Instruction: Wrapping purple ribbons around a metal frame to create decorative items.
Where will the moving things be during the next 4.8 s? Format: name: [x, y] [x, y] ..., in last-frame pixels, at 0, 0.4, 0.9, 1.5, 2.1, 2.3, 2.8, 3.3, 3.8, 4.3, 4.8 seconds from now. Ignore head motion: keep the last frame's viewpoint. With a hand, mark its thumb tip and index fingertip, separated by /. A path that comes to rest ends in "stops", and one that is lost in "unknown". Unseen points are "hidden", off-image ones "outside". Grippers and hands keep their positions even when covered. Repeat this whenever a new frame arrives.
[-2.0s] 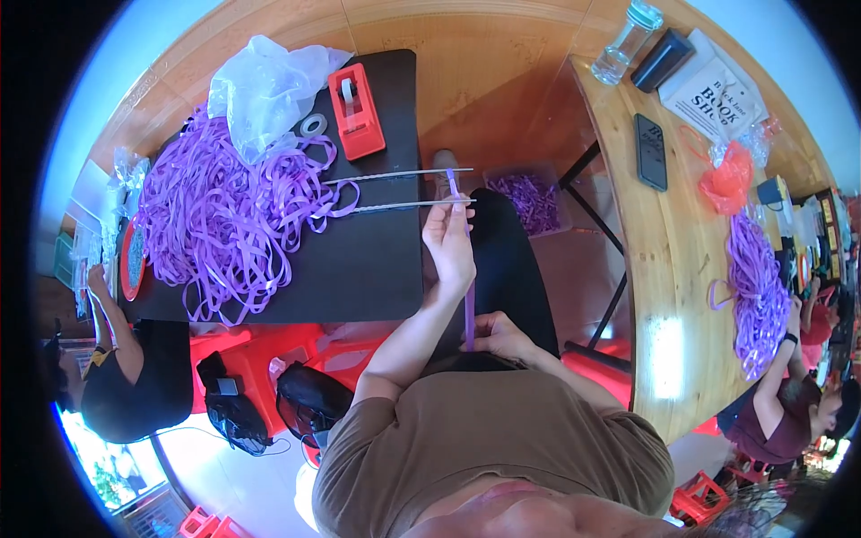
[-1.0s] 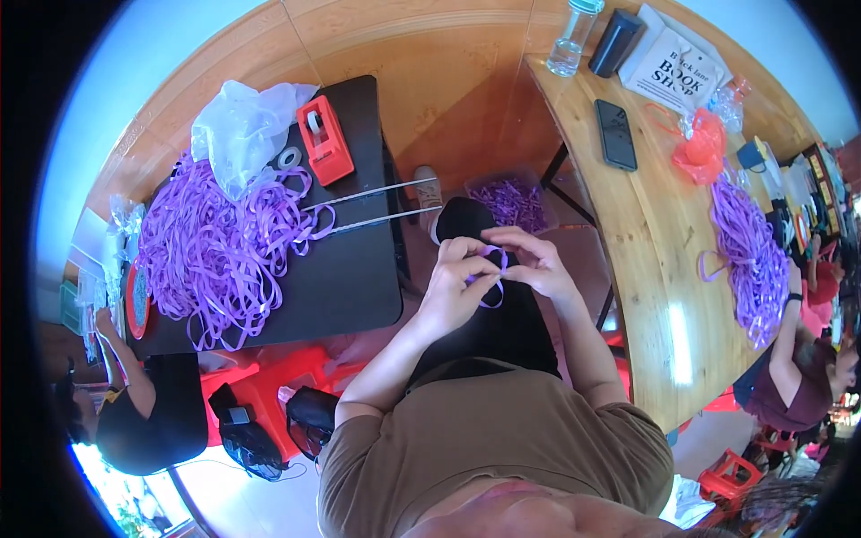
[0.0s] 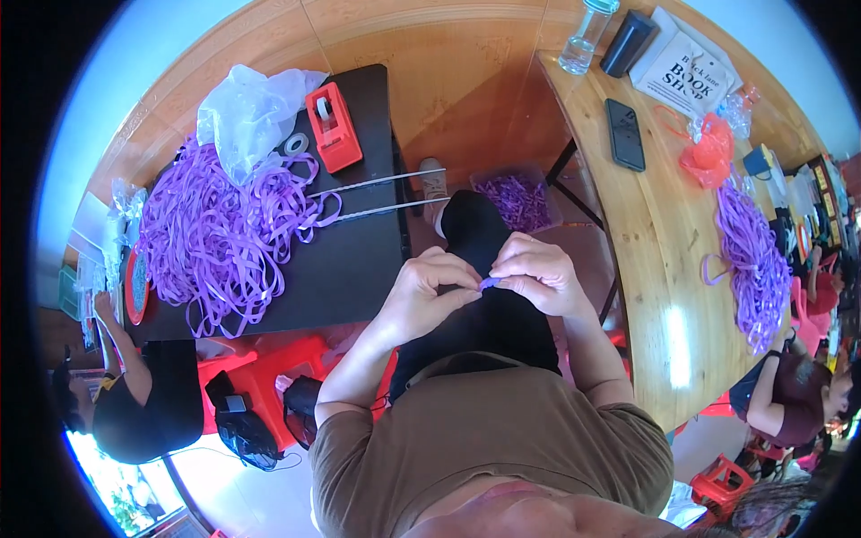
purple ribbon loop: [488, 282] [479, 277] [481, 284] [480, 279] [484, 279] [483, 281] [486, 272] [478, 219] [435, 183] [427, 199] [436, 227]
left hand: [474, 297]/[476, 291] [470, 292]/[471, 289] [475, 292]/[484, 295] [475, 289]/[478, 269] [477, 286]/[486, 296] [475, 288]/[475, 285] [473, 287]/[481, 292] [478, 248]/[483, 244] [443, 217]/[446, 208] [433, 223]/[438, 215] [456, 290]/[458, 283]
right hand: [501, 285]/[498, 278] [497, 287]/[492, 275] [492, 290]/[486, 284] [488, 277]/[489, 272] [494, 282]/[491, 274] [493, 281]/[489, 273] [503, 264]/[498, 253] [488, 198]/[486, 191] [432, 163]/[429, 152] [415, 195]/[414, 192] [432, 269]/[434, 266]

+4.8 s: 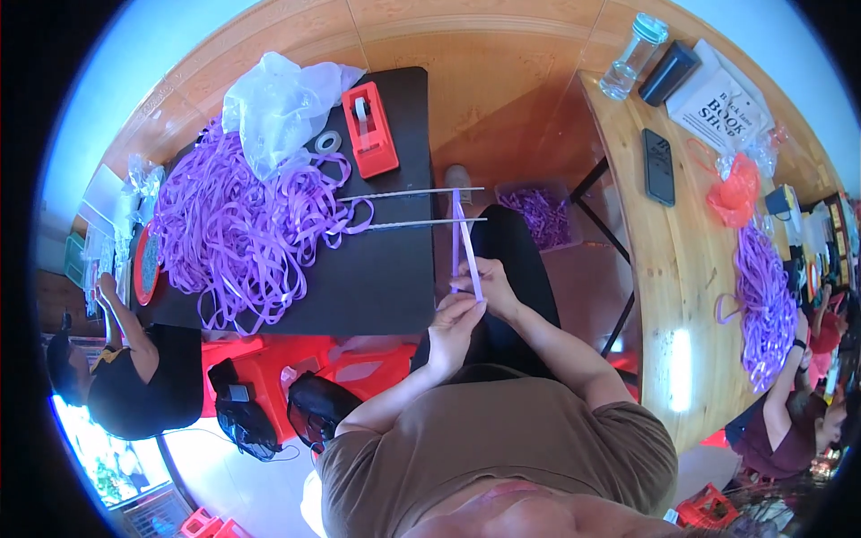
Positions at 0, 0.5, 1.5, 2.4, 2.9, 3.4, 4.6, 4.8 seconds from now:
purple ribbon loop: [465, 242] [463, 270] [461, 272] [459, 260] [457, 261] [469, 280] [468, 205] [458, 174]
left hand: [480, 308]/[482, 301] [470, 320]/[474, 314] [465, 314]/[463, 308] [466, 321]/[459, 319] [450, 317]/[455, 310] [466, 226]/[480, 213] [447, 203]/[458, 194] [456, 210]/[466, 199]
right hand: [457, 284]/[459, 281] [467, 353]/[467, 350] [464, 367]/[463, 364] [467, 288]/[460, 271] [461, 302]/[456, 292] [458, 276]/[457, 259] [464, 165]/[454, 159] [451, 148]/[445, 152]

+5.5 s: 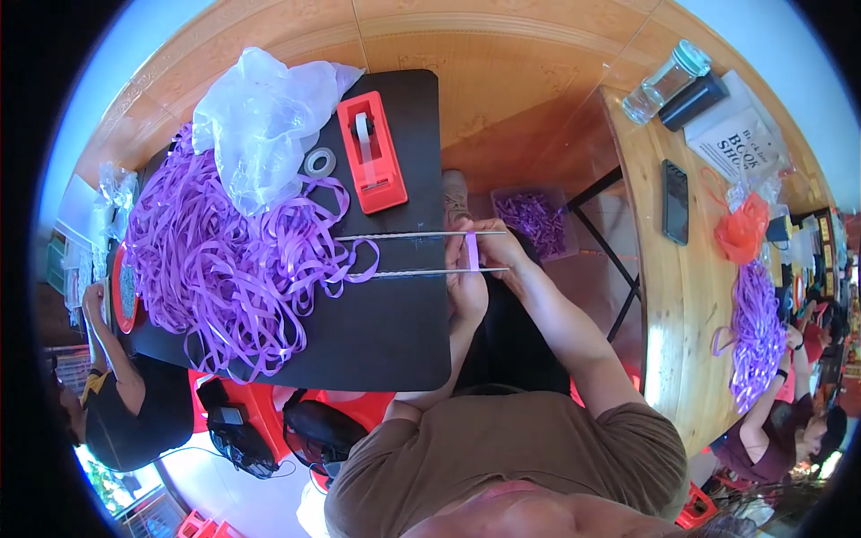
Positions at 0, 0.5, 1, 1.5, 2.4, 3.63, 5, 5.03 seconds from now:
purple ribbon loop: [472, 252] [471, 245] [471, 275] [470, 284] [477, 274] [469, 244] stops
left hand: [470, 247]/[465, 228] [475, 280]/[481, 274] [471, 329]/[483, 327] [470, 341]/[480, 345] [486, 331]/[486, 311] [465, 250]/[466, 234] [442, 269]/[474, 273] [438, 268]/[474, 270]
right hand: [461, 234]/[457, 236] [467, 318]/[458, 318] [495, 320]/[488, 314] [492, 314]/[484, 303] [496, 307]/[490, 296] [469, 245]/[460, 244] [474, 274]/[467, 278] [474, 274]/[468, 280]

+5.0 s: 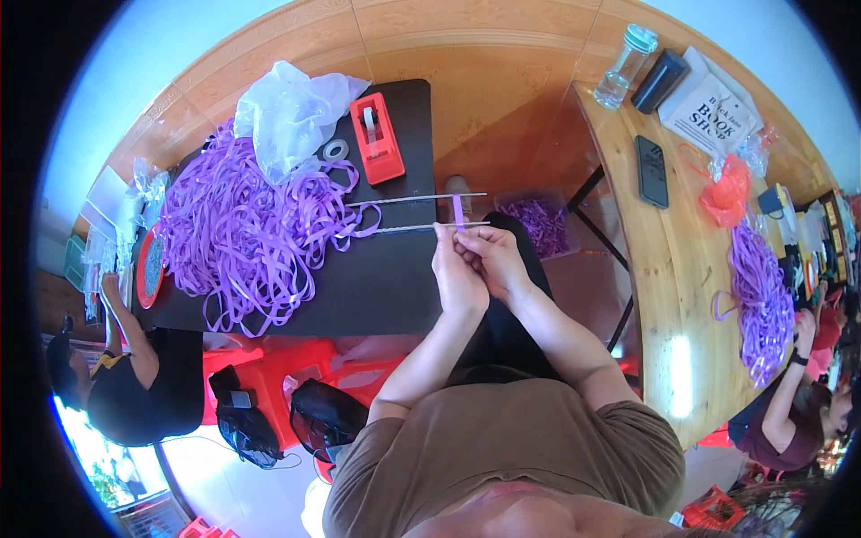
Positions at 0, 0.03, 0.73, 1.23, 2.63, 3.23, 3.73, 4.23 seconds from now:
left hand: [434, 229]/[463, 233] [431, 228]/[462, 230] [419, 216]/[473, 222] [426, 217]/[475, 224] [421, 223]/[472, 224] stops
right hand: [463, 235]/[457, 240] [463, 235]/[458, 240] [413, 145]/[413, 151] [378, 144]/[384, 150] [470, 209]/[476, 211] [469, 219]/[484, 213] [460, 220]/[479, 218] [462, 215]/[478, 213]

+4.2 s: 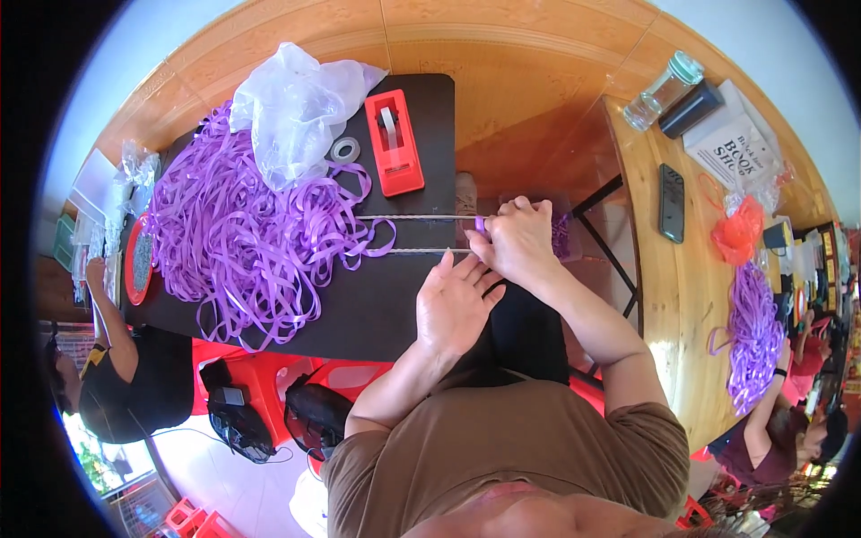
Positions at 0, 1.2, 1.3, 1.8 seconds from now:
right hand: [479, 235]/[495, 233] [499, 247]/[482, 236] [501, 245]/[488, 235] [490, 245]/[488, 240]

